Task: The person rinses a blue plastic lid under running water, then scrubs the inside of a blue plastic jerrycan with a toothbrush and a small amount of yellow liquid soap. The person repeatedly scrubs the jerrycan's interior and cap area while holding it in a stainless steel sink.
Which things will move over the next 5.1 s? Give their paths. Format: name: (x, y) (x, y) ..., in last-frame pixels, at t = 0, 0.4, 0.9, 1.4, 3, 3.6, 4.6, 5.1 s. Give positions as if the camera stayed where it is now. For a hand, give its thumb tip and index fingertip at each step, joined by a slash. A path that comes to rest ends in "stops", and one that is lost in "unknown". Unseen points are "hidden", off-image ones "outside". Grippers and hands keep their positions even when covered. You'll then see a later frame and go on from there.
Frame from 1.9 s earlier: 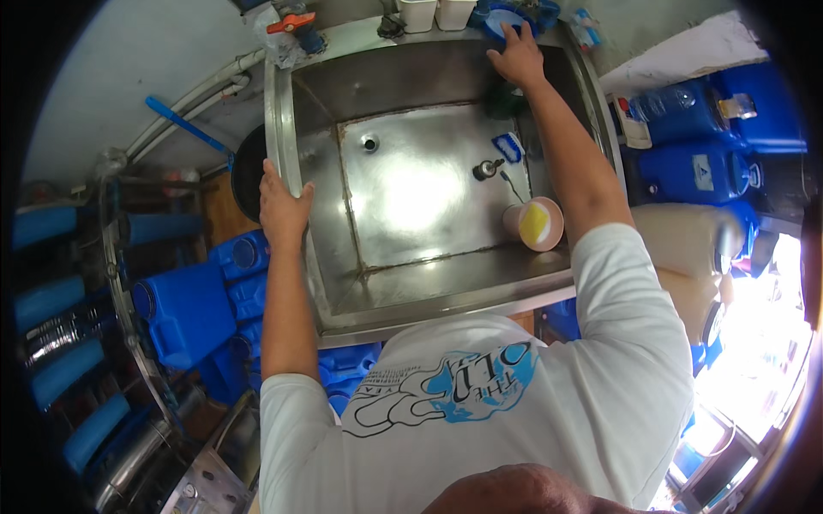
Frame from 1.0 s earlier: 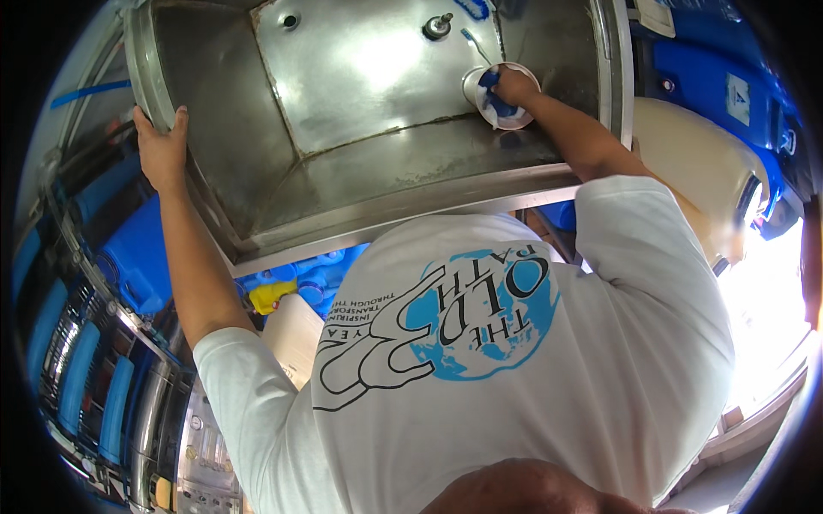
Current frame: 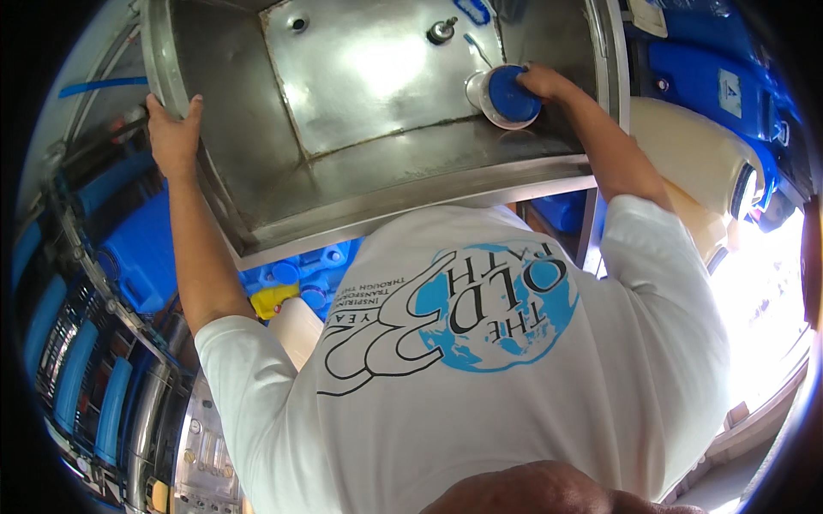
large round blue lid: (512, 94) (516, 82) outside outside outside outside outside outside
small blue screw cap: hidden hidden hidden hidden outside (418, 3) outside hidden
right hand: (515, 81)/(521, 88) (543, 84)/(531, 79) outside outside outside outside outside outside

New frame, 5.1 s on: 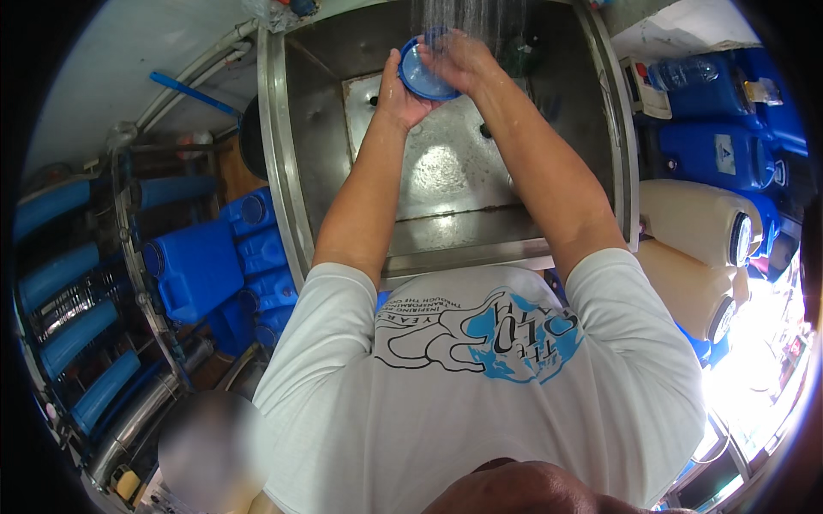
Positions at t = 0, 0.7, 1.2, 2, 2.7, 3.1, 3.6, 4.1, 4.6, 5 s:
large round blue lid: (428, 68) (438, 77) (438, 67) (447, 76) (433, 79) (436, 111) (431, 112) (451, 103) (450, 58) (459, 48)
translucent round inner lid: (427, 68) (438, 74) (440, 65) (465, 85) (485, 102) (485, 102) (489, 114) (508, 72) (528, 118) (538, 138)
small blue screw cap: hidden hidden hidden hidden (410, 101) (448, 98) (486, 97) (515, 98) (541, 147) (549, 167)
left hand: (392, 50)/(433, 47) (404, 64)/(432, 65) (381, 64)/(413, 80) (424, 58)/(447, 69) (395, 73)/(412, 77) (427, 97)/(411, 94) (402, 94)/(413, 103) (413, 86)/(432, 88) (403, 38)/(426, 42) (402, 25)/(423, 30)
right hand: (439, 29)/(429, 29) (468, 95)/(464, 74) (459, 69)/(461, 63) (446, 107)/(446, 98) (428, 106)/(416, 97) (498, 104)/(496, 103) (494, 127)/(491, 126) (509, 77)/(507, 81) (537, 122)/(535, 125) (548, 140)/(544, 143)

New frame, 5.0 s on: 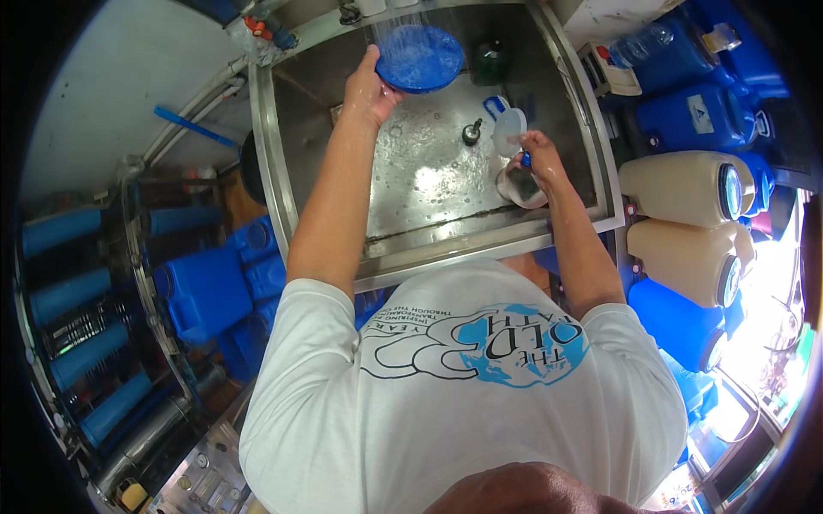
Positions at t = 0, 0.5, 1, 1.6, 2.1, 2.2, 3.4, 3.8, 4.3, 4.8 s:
large round blue lid: (419, 59) (439, 72) (410, 64) (414, 73) (405, 75) (405, 91) (410, 79) (368, 100) (412, 90) (404, 95)
translucent round inner lid: (509, 132) (523, 136) (521, 134) (523, 134) (525, 135) (522, 134) (515, 128) (397, 77) (402, 90) (399, 92)
small blue screw cap: (526, 159) (538, 167) (537, 164) (539, 165) (540, 167) (539, 165) (534, 161) (438, 98) (412, 59) (389, 27)
left hand: (366, 47)/(387, 48) (391, 61)/(410, 61) (368, 59)/(386, 57) (375, 62)/(392, 61) (365, 65)/(383, 65) (369, 75)/(385, 77) (366, 67)/(383, 67) (336, 92)/(349, 89) (367, 82)/(390, 80) (339, 84)/(380, 85)
right hand: (521, 134)/(517, 137) (533, 141)/(529, 143) (533, 140)/(528, 141) (535, 139)/(531, 140) (536, 142)/(533, 143) (534, 141)/(531, 142) (528, 135)/(524, 135) (433, 75)/(431, 77) (425, 98)/(426, 88) (375, 26)/(370, 28)

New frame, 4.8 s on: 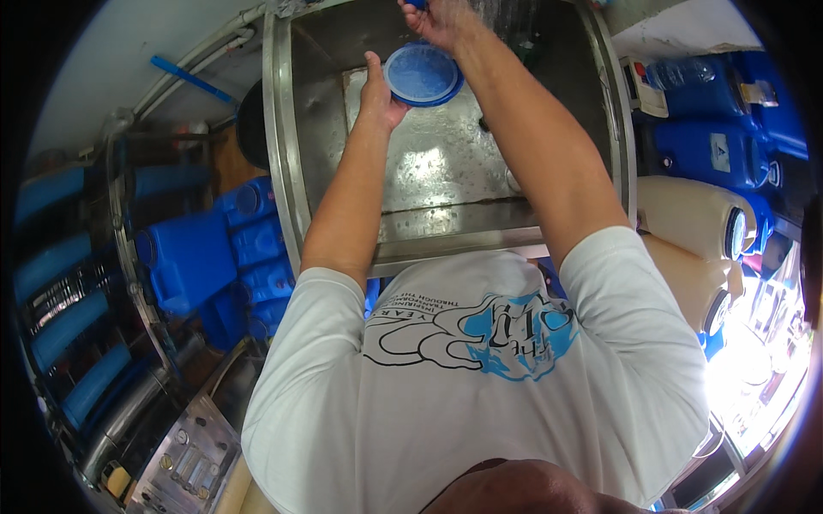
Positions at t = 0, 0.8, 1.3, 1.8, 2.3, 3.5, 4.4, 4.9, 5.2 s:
large round blue lid: (424, 77) (450, 63) (448, 70) (455, 49) (444, 79) (447, 77) (429, 75) (440, 100) (464, 124)
translucent round inner lid: (420, 73) (449, 61) (447, 65) (445, 70) (443, 75) (443, 76) (428, 76) (439, 102) (463, 125)
small blue screw cap: (415, 4) hidden hidden (457, 22) hidden hidden hidden hidden hidden
left hand: (357, 58)/(399, 63) (434, 52)/(434, 43) (436, 31)/(444, 35) (456, 30)/(453, 33) (415, 43)/(432, 67) (402, 50)/(430, 63) (358, 17)/(375, 33) outside outside
right hand: (402, 1)/(394, 2) (468, 56)/(460, 40) (450, 49)/(447, 43) (453, 35)/(447, 36) (437, 80)/(438, 41) (460, 102)/(448, 90) (433, 68)/(430, 59) (456, 87)/(449, 78) (483, 114)/(472, 111)

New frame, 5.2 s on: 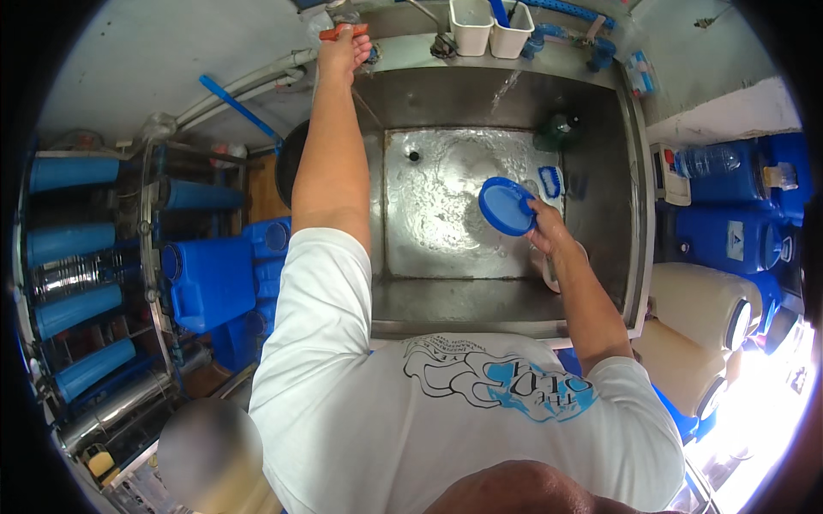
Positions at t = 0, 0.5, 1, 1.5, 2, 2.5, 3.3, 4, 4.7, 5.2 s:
large round blue lid: (508, 206) (500, 186) (594, 49) (577, 53) (561, 43) (476, 144) (518, 245) (510, 241) (505, 237) (508, 243)
small blue screw cap: hidden (553, 194) (536, 196) (520, 197) (515, 167) hidden hidden hidden hidden hidden
left hand: (353, 26)/(357, 31) (489, 194)/(488, 178) (586, 50)/(572, 16) (570, 38)/(557, 28) (573, 46)/(554, 23) (483, 142)/(475, 128) (518, 250)/(506, 230) (513, 246)/(489, 226) (509, 243)/(481, 225) (517, 249)/(486, 230)
right hand: (528, 199)/(518, 193) (551, 191)/(545, 181) (521, 196)/(523, 191) (516, 196)/(519, 192) (512, 176)/(514, 161) (543, 414)/(546, 409) (674, 479)/(674, 482) stops

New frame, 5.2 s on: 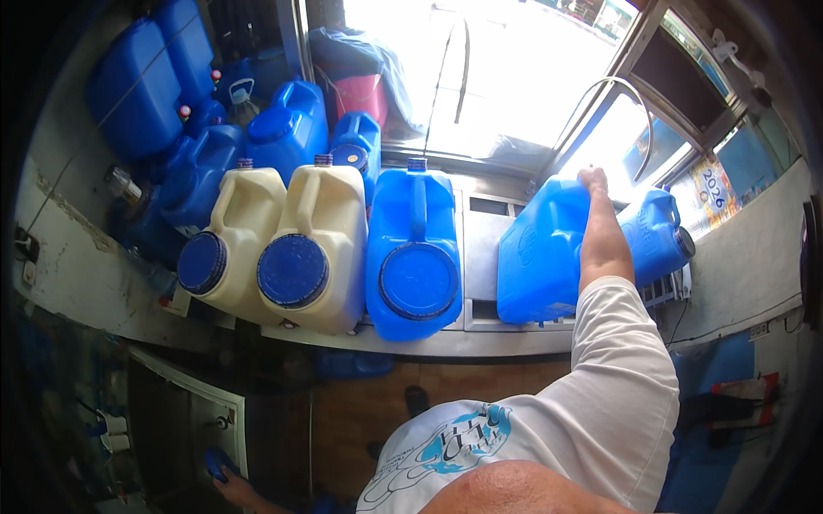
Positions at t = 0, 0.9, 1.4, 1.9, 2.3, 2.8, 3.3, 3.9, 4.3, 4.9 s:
large round blue lid: (221, 466) (190, 442) (184, 454) (199, 463) (187, 477) (129, 412) hidden hidden hidden hidden
translucent round inner lid: hidden hidden hidden hidden (196, 454) (190, 407) (214, 422) (209, 425) (213, 422) (217, 423)
left hand: (219, 466)/(213, 478) (192, 462)/(184, 448) (168, 470)/(176, 451) (218, 476)/(175, 457) (176, 492)/(184, 463) (107, 395)/(99, 384) (84, 389)/(93, 381) (85, 393)/(92, 383) (87, 376)/(92, 373) (84, 395)/(93, 381)
right hand: (582, 171)/(586, 168) (235, 372)/(229, 343) (181, 452)/(172, 431) (197, 458)/(195, 443) (181, 446)/(186, 447) (177, 404)/(183, 401) (223, 437)/(207, 422) (218, 442)/(203, 428) (225, 440)/(209, 428) (203, 405)/(209, 423)

